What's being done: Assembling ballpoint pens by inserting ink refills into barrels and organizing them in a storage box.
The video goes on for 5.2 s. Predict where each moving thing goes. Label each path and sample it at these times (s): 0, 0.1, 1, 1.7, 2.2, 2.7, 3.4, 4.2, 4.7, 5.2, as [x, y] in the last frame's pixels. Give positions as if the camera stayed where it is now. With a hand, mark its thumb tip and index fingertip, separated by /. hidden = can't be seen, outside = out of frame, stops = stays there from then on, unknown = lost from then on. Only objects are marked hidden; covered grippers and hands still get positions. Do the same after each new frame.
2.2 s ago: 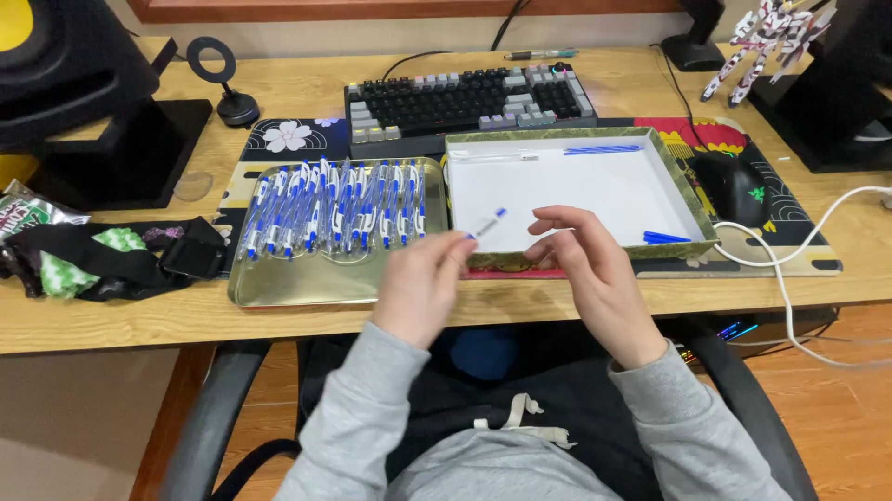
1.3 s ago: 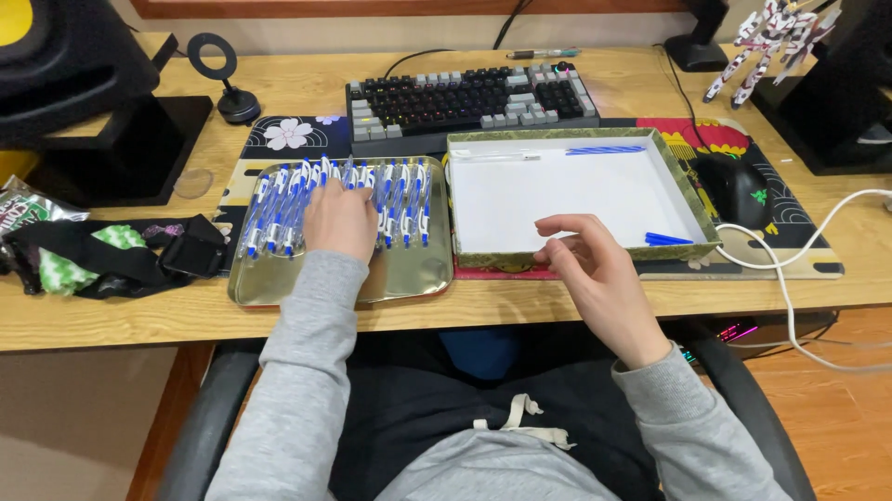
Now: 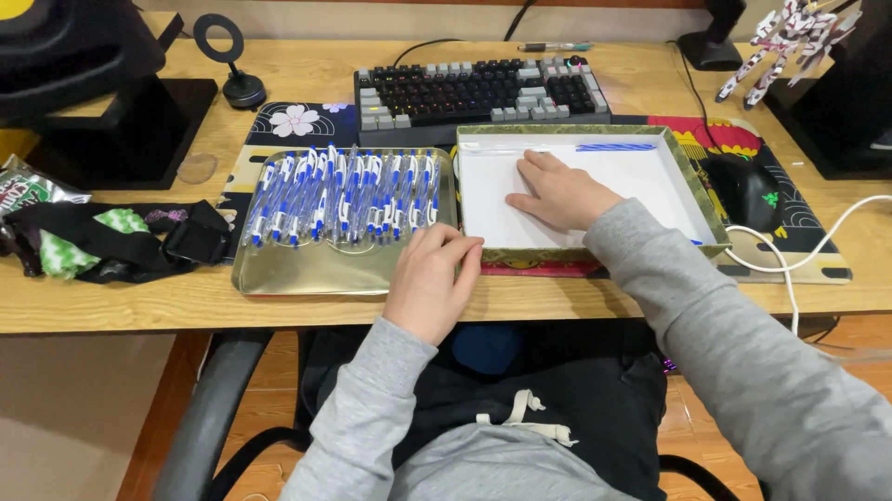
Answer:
clear pen barrel with white clip: [513, 152] [513, 152] [511, 150] [496, 180] [492, 209] [494, 216] [497, 219] [504, 227] [492, 218] [496, 224]
left hand: [475, 252]/[482, 248] [481, 256]/[487, 252] [488, 267]/[487, 274] [486, 236]/[472, 205] [482, 246]/[482, 224] [483, 248]/[487, 231] [490, 249]/[493, 242] [491, 259]/[492, 242] [475, 237]/[487, 233] [472, 239]/[484, 238]
right hand: [509, 197]/[523, 165] [502, 192]/[513, 156] [505, 165]/[508, 148] [500, 147]/[497, 160] [527, 232]/[524, 231] [507, 255]/[510, 249] [511, 236]/[501, 242] [511, 264]/[522, 255] [463, 268]/[469, 247] [465, 264]/[478, 254]

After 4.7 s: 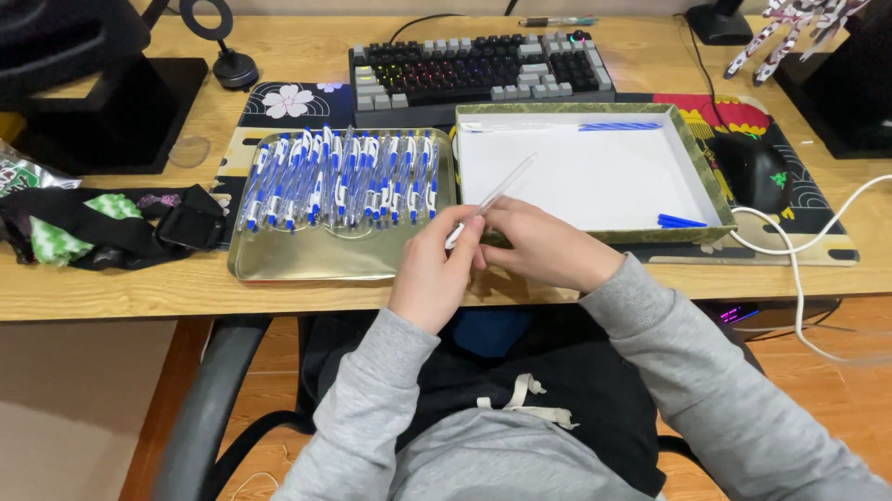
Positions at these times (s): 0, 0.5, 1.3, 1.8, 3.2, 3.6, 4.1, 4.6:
clear pen barrel with white clip: [491, 199] [494, 206] [488, 202] [451, 193] [498, 203] [491, 217] [485, 227] [487, 228]
left hand: [474, 219]/[485, 216] [470, 222]/[482, 221] [470, 220]/[478, 209] [409, 178]/[424, 181] [513, 204]/[514, 188] [512, 216]/[506, 200] [509, 224]/[504, 211] [512, 228]/[507, 217]
right hand: [461, 252]/[468, 230] [463, 247]/[476, 237] [467, 223]/[461, 223] [539, 171]/[536, 160] [532, 179]/[529, 177] [520, 201]/[515, 197] [563, 164]/[590, 144] [553, 157]/[588, 139]

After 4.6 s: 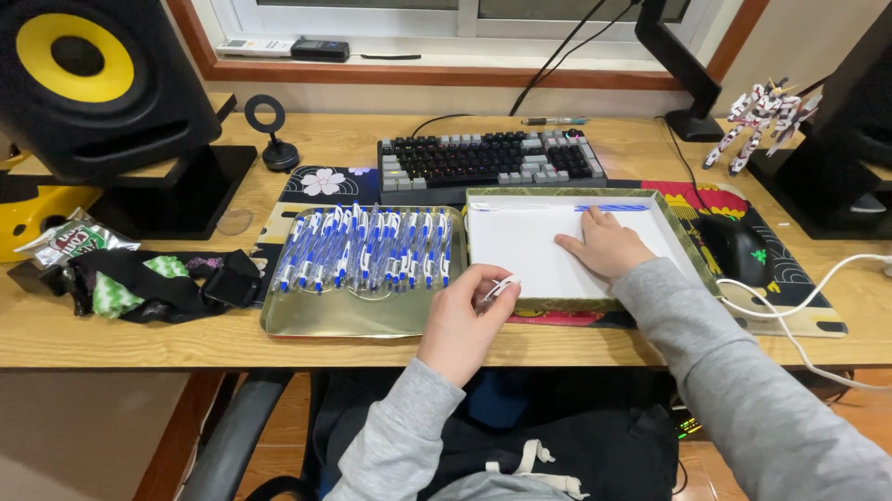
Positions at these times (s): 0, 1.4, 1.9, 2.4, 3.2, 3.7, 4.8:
clear pen barrel with white clip: [495, 289] [489, 272] [488, 283] [493, 270] [493, 284] [502, 278] [512, 304]
blue ink refill: [612, 209] [571, 218] [563, 241] [530, 250] hidden hidden hidden
blue pen plunger: hidden hidden hidden hidden [669, 298] [634, 253] [557, 293]
left hand: [517, 289]/[512, 280] [509, 271]/[518, 258] [516, 279]/[519, 276] [520, 266]/[520, 260] [521, 277]/[522, 277] [531, 270]/[532, 273] [537, 301]/[538, 291]
right hand: [553, 232]/[584, 217] [597, 196]/[587, 188] [615, 205]/[596, 202] [571, 228]/[562, 225] [662, 296]/[663, 298] [623, 240]/[617, 220] [576, 280]/[558, 278]

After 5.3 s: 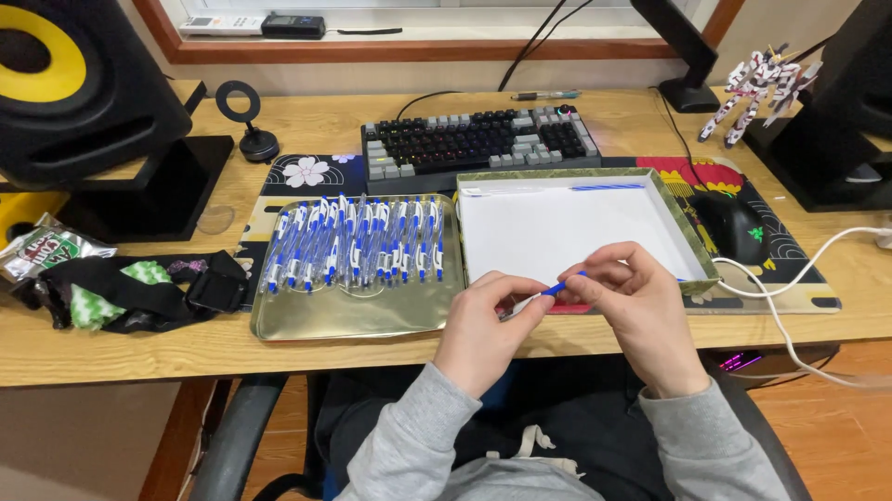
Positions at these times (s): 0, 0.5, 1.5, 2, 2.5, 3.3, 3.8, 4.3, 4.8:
clear pen barrel with white clip: [521, 305] [530, 305] [281, 246] [290, 253] stops
left hand: [549, 302]/[545, 290] [552, 304]/[546, 299] [289, 249]/[282, 242] [356, 242]/[358, 241] [547, 304]/[542, 287] [510, 298]/[513, 301] [520, 322]/[517, 320] [441, 265]/[440, 255] [377, 279]/[379, 266]
right hand: [568, 281]/[581, 261] [567, 284]/[549, 302] [565, 292]/[542, 295] [592, 204]/[603, 183] [590, 201]/[610, 184] [593, 204]/[607, 188] [584, 224]/[596, 210] [604, 218]/[609, 217] [595, 211]/[606, 206]

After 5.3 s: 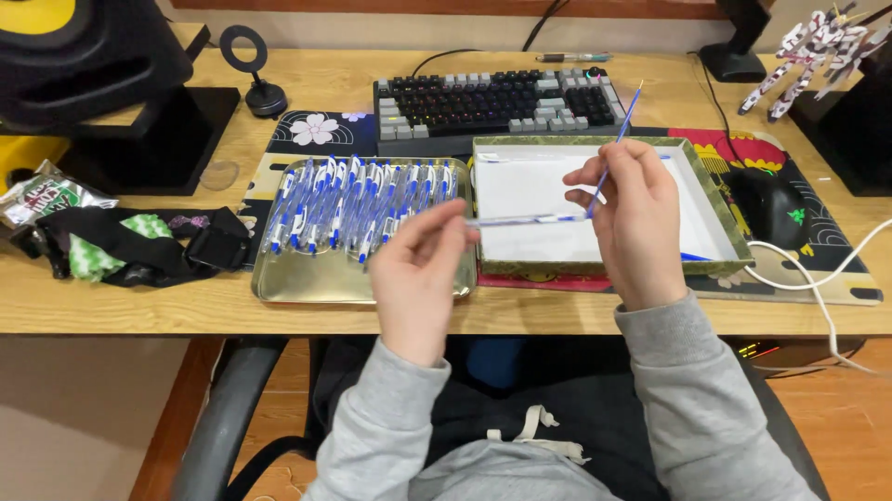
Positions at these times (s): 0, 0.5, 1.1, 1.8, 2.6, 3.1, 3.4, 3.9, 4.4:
blue ink refill: [615, 150] [590, 171] [620, 219] [594, 269] [607, 246] [663, 219] [697, 186] [703, 230] [715, 229]
clear pen barrel with white clip: [523, 220] [557, 303] [520, 284] [517, 264] [528, 275] [543, 295] [552, 315] [543, 309] [542, 310]
blue pen plunger: [587, 216] [557, 212] [525, 209] [462, 206] [513, 218] [563, 235] [650, 208] [689, 258] hidden
left hand: [460, 227]/[461, 204] [569, 280]/[575, 271] [525, 250]/[527, 238] [502, 234]/[492, 230] [534, 257]/[520, 233] [562, 282]/[550, 266] [560, 296]/[563, 289] [552, 288]/[555, 280] [552, 291]/[551, 280]
right hand: [612, 151]/[602, 155] [582, 182]/[564, 185] [570, 214]/[559, 216] [528, 247]/[514, 238] [544, 235]/[532, 255] [568, 216]/[554, 218] [637, 184]/[633, 185] [686, 251]/[682, 255] [685, 260]/[702, 266]

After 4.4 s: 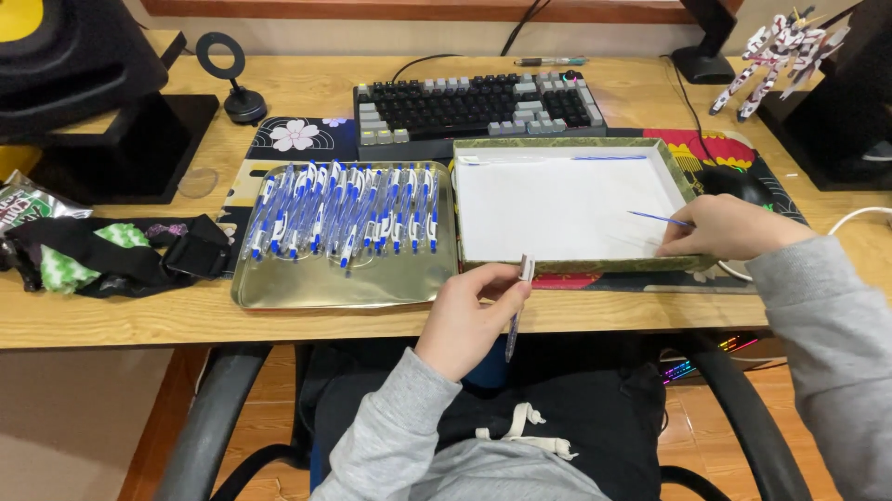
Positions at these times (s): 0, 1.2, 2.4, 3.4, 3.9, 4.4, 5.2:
blue ink refill: [676, 223] [609, 249] [622, 111] [524, 173] [515, 160] [543, 123] [516, 225]
clear pen barrel with white clip: [519, 308] [529, 306] [587, 115] [499, 167] stops
blue ink refill: hidden hidden [521, 209] [496, 201] stops
left hand: [527, 288]/[527, 278] [519, 279]/[517, 249] [508, 265]/[517, 259] [488, 257]/[498, 251] stops
right hand: [657, 256]/[673, 261] [569, 264]/[578, 296] [592, 105]/[572, 111] [513, 186]/[515, 181] [508, 174]/[518, 163] [510, 136]/[493, 156] [501, 259]/[496, 254]

